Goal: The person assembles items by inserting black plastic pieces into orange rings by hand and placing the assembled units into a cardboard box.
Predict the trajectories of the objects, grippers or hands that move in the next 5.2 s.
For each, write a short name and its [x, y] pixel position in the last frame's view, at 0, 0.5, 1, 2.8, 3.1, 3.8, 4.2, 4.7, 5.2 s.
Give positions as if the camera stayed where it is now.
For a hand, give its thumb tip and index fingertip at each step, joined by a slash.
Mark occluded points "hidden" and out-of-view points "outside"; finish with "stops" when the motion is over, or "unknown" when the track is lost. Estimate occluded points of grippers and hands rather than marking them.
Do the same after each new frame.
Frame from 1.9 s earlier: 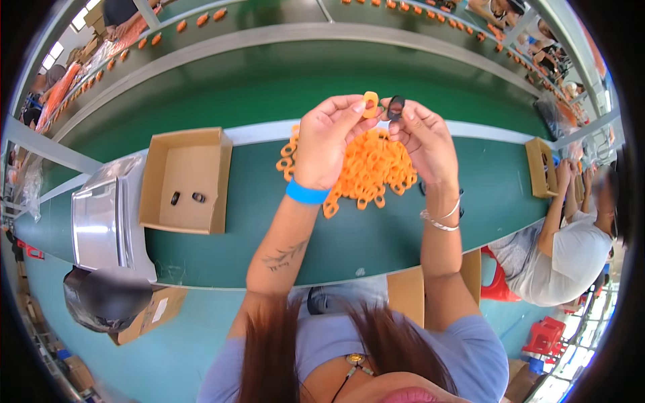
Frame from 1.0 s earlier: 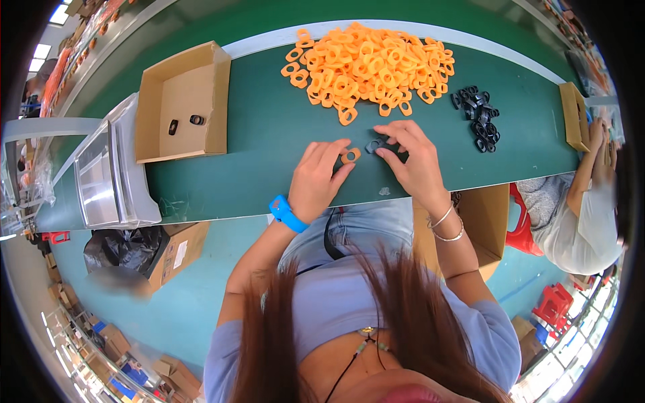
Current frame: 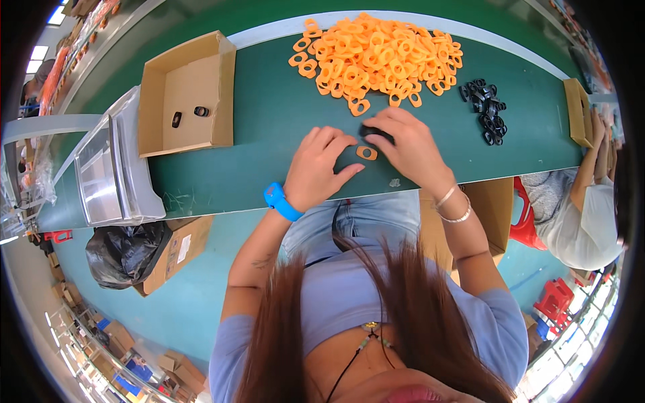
black plastic insert: [370, 131] [394, 146] [394, 135] [399, 129] [396, 134] [390, 140] [457, 33] [416, 92] [385, 134]
right hand: [374, 137]/[371, 124] [400, 153]/[399, 137] [395, 143]/[395, 133] [401, 140]/[398, 121] [398, 144]/[394, 125] [392, 149]/[388, 131] [460, 49]/[457, 23] [459, 102]/[463, 88] [383, 144]/[383, 127]

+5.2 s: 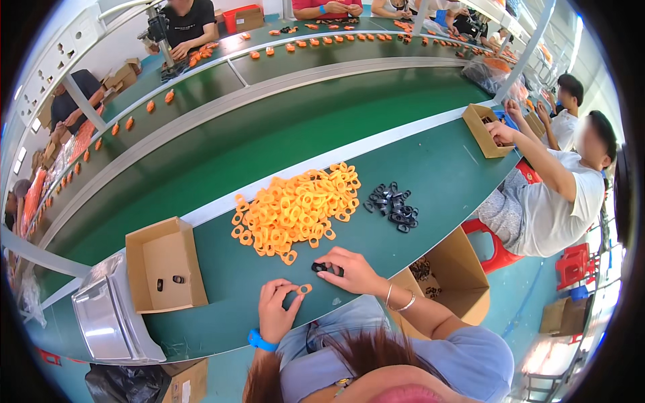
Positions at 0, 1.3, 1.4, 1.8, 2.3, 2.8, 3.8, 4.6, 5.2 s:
black plastic insert: [319, 267] [326, 260] [326, 264] [316, 284] [311, 285] [290, 296] [175, 299] stops
orange plastic ring: hidden hidden hidden hidden hidden hidden [302, 256] [294, 287] [285, 297]
orange plastic ring: hidden hidden hidden hidden hidden hidden hidden [286, 259] [274, 280]
left hand: [301, 297]/[296, 289] [305, 293]/[300, 284] [306, 293]/[301, 285] [304, 296]/[299, 288] [304, 296]/[299, 288] [282, 310]/[276, 299] [240, 298]/[230, 287] [293, 293]/[288, 284] [284, 306]/[274, 295]
right hand: [321, 275]/[316, 262] [332, 264]/[321, 257] [329, 272]/[321, 261] [321, 290]/[312, 280] [317, 291]/[308, 281] [289, 304]/[278, 291] [303, 262]/[307, 254] [292, 256]/[286, 253] [281, 247]/[275, 245]

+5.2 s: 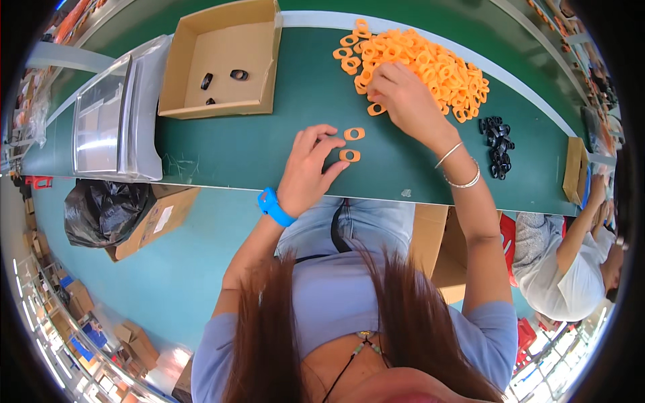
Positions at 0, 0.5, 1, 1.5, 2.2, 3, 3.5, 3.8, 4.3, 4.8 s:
orange plastic ring: [350, 155] [353, 144] [359, 146] stops
orange plastic ring: [376, 109] [364, 169] [353, 155] [388, 156] [373, 157] [380, 155] [381, 156] [382, 158] [377, 157] hidden
black plastic insert: hidden hidden hidden hidden [445, 125] [424, 148] [408, 164] [407, 151] [385, 158] [381, 158]
left hand: [342, 164]/[341, 146] [346, 155]/[343, 138] [346, 166]/[345, 152] [378, 163]/[387, 150] [369, 167]/[372, 152] [377, 164]/[379, 150] [376, 165]/[379, 152] stops
right hand: [379, 99]/[376, 93] [380, 136]/[376, 125] [408, 153]/[393, 146] [483, 143]/[488, 132] [455, 139]/[464, 127] [423, 159]/[424, 149] [412, 171]/[409, 159] [412, 154]/[411, 144] [392, 167]/[393, 151] [387, 167]/[387, 151]

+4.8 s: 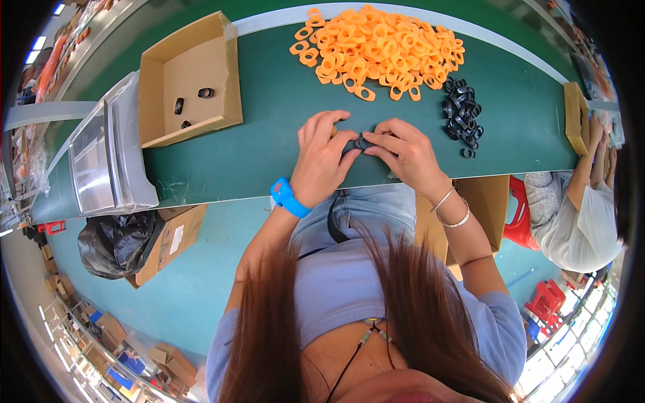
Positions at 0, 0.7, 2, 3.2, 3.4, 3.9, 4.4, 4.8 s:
orange plastic ring: [327, 138] [327, 138] [350, 147] [358, 140] hidden hidden hidden hidden
black plastic insert: [362, 143] [290, 116] hidden hidden hidden hidden hidden hidden
black plastic insert: hidden hidden [395, 131] [366, 141] [364, 140] [363, 140] [336, 136] hidden
left hand: [354, 154]/[353, 139] [275, 123]/[276, 118] [349, 154]/[350, 144] [358, 150]/[357, 135] [358, 150]/[356, 135] [360, 151]/[357, 136] [317, 139]/[317, 131] [188, 94]/[183, 88]
right hand: [371, 152]/[367, 135] [336, 151]/[330, 133] [404, 136]/[403, 128] [375, 146]/[369, 133] [374, 146]/[367, 135] [373, 146]/[366, 135] [338, 137]/[330, 125] [393, 63]/[386, 50]

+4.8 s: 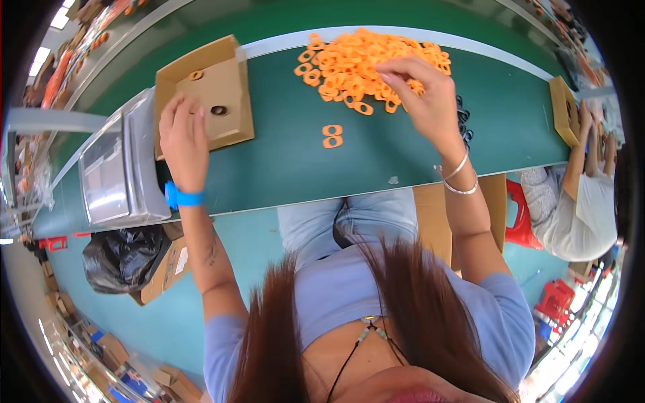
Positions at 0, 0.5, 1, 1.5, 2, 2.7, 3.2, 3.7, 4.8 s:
orange plastic ring: [332, 130] [332, 130] [332, 130] [332, 130] [332, 130] [332, 130] [348, 136] [378, 149] hidden
orange plastic ring: [333, 142] [348, 149] [377, 156] [379, 154] [373, 154] hidden hidden hidden hidden
black plastic insert: hidden [441, 137] [395, 158] [400, 147] [381, 154] [369, 156] [265, 142] [179, 137] [179, 137]
left hand: [204, 110]/[200, 104] [340, 161]/[339, 152] [369, 165]/[372, 153] [369, 163]/[372, 154] [366, 167]/[364, 152] [367, 164]/[365, 150] [199, 121]/[195, 116] [367, 163]/[368, 148] [266, 223]/[265, 193]
right hand: [386, 79]/[380, 68] [438, 146]/[441, 133] [400, 165]/[407, 151] [404, 148]/[401, 137] [386, 164]/[385, 149] [372, 162]/[371, 148] [349, 145]/[348, 137] [372, 159]/[374, 142] [394, 176]/[388, 146]

